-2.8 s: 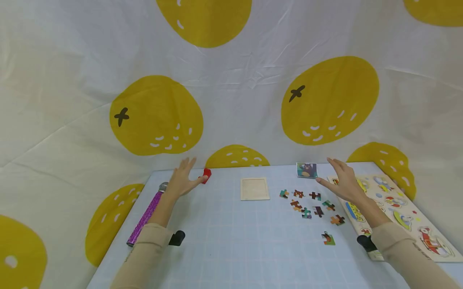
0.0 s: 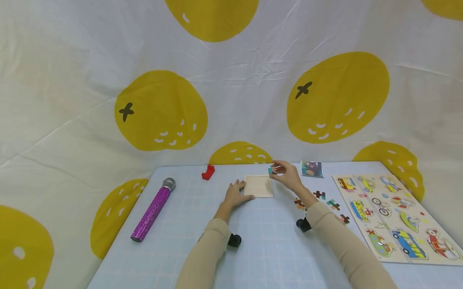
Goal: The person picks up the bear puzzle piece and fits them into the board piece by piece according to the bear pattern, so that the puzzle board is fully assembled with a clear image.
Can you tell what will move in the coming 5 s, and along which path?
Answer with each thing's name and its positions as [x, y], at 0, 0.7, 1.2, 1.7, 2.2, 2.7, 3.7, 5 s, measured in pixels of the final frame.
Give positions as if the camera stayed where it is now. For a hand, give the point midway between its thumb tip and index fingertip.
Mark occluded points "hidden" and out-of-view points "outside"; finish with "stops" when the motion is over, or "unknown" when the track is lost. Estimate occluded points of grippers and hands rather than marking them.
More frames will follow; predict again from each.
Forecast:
teal and orange jigsaw piece: [275, 170] [262, 179] [253, 187] stops
right hand: [271, 169] [260, 179] [251, 189] [252, 194] [250, 196] [250, 198] [256, 200] [256, 198]

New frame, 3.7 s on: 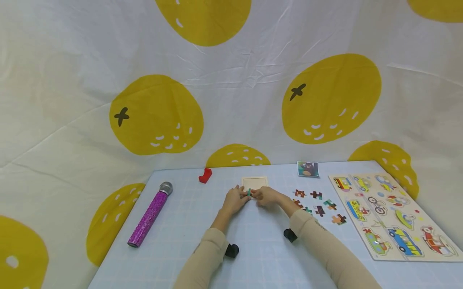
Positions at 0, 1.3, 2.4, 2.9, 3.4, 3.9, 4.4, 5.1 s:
right hand: [253, 202] [253, 200] [253, 202] [250, 192] [250, 193] [251, 195] stops

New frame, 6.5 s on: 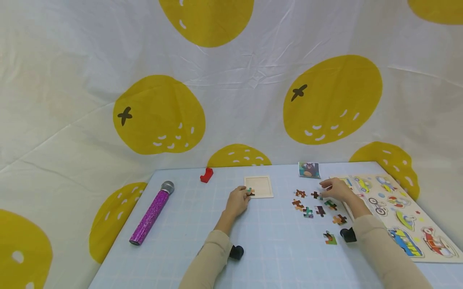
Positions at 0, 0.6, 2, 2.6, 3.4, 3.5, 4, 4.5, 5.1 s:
dark brown jigsaw piece: [317, 195] [316, 194] [300, 150] [298, 147] [296, 145] [296, 144] [295, 143] [290, 146] [269, 180]
right hand: [321, 191] [318, 195] [304, 150] [300, 147] [301, 145] [302, 144] [301, 144] [295, 147] [271, 181]

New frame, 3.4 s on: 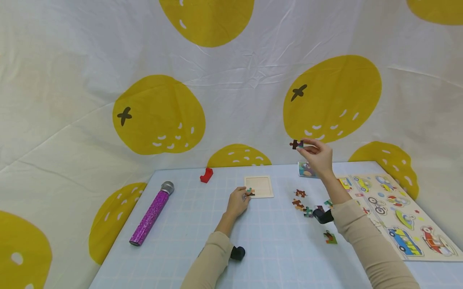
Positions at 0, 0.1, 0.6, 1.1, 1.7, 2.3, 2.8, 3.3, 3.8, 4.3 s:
dark brown jigsaw piece: [297, 144] [297, 144] [295, 143] [291, 146] [269, 180] [265, 186] stops
right hand: [302, 145] [302, 144] [301, 144] [295, 147] [271, 180] [266, 185] [265, 189] [270, 188] [309, 186] [333, 206]

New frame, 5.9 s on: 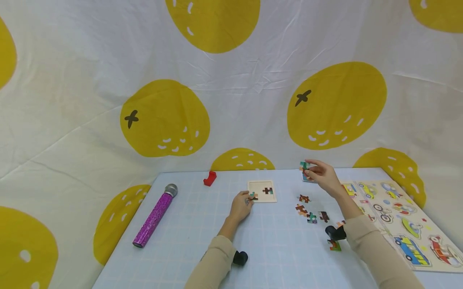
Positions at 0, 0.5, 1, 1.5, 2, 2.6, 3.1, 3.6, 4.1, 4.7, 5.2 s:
teal, green and brown jigsaw piece: [305, 167] [295, 163] [290, 160] [283, 162] [283, 165] [284, 163] [284, 162] [284, 161] [281, 159] [256, 183] [253, 190]
right hand: [307, 167] [298, 161] [292, 159] [285, 161] [287, 158] [286, 161] [285, 161] [286, 158] [285, 158] [258, 182] [254, 191]

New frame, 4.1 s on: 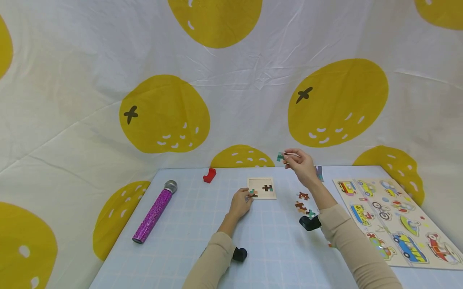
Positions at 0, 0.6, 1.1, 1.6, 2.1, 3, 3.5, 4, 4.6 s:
teal, green and brown jigsaw piece: [281, 157] [256, 181] [253, 188] stops
right hand: [285, 155] [258, 179] [254, 188] [253, 192] stops

